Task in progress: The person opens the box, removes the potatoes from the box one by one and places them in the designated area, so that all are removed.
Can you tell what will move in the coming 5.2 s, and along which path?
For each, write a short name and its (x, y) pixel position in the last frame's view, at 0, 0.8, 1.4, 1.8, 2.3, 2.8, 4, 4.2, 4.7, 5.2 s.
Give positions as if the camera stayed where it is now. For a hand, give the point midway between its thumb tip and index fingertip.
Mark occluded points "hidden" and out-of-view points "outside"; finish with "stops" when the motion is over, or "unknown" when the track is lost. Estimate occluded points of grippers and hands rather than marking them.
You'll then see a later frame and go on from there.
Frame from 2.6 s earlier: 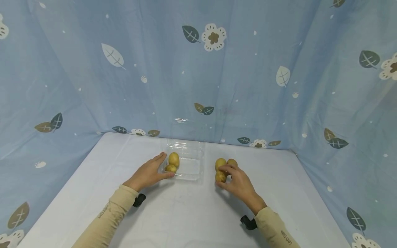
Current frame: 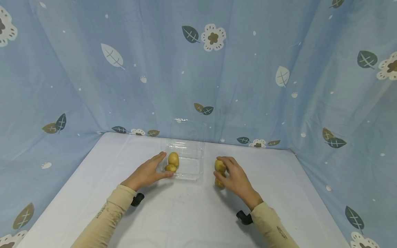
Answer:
large oval yellow potato: (174, 159) (174, 159) (174, 159) (174, 159) (174, 158) (174, 158) (176, 150) (176, 149) (180, 148) (187, 148)
right hand: (214, 167) (197, 160) (180, 154) (174, 153) (172, 155) (172, 156) (171, 148) (173, 145) (179, 143) (185, 149)

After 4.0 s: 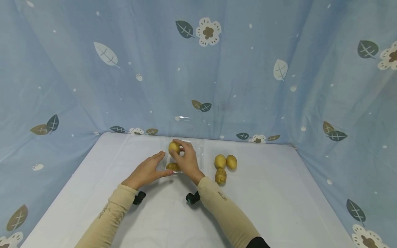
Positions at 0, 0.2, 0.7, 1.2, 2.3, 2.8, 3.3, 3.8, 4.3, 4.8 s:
large oval yellow potato: (174, 149) (174, 147) (178, 146) (184, 146) (211, 160) (219, 170) (221, 182) (221, 189) (221, 192) (219, 194)
right hand: (169, 146) (171, 144) (177, 141) (182, 147) (210, 162) (217, 172) (219, 184) (219, 192) (219, 194) (218, 197)

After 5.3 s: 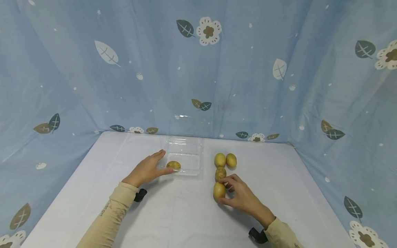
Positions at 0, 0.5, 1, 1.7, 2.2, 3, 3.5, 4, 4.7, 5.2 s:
right hand: (217, 193) (219, 180) (217, 171) (198, 158) (185, 154) (178, 153) (171, 160) (168, 164) (173, 161) (173, 161)

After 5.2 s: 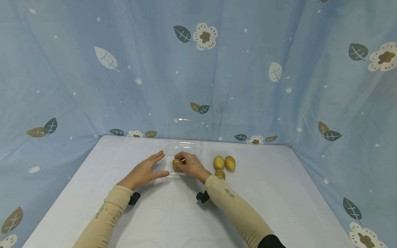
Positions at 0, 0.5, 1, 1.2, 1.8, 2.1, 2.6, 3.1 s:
small yellow potato: (177, 164) (178, 159) (182, 155) (188, 156) (210, 164) (219, 170) (229, 182) (230, 195)
right hand: (172, 164) (173, 158) (179, 154) (184, 154) (208, 163) (218, 168) (228, 182) (229, 193)

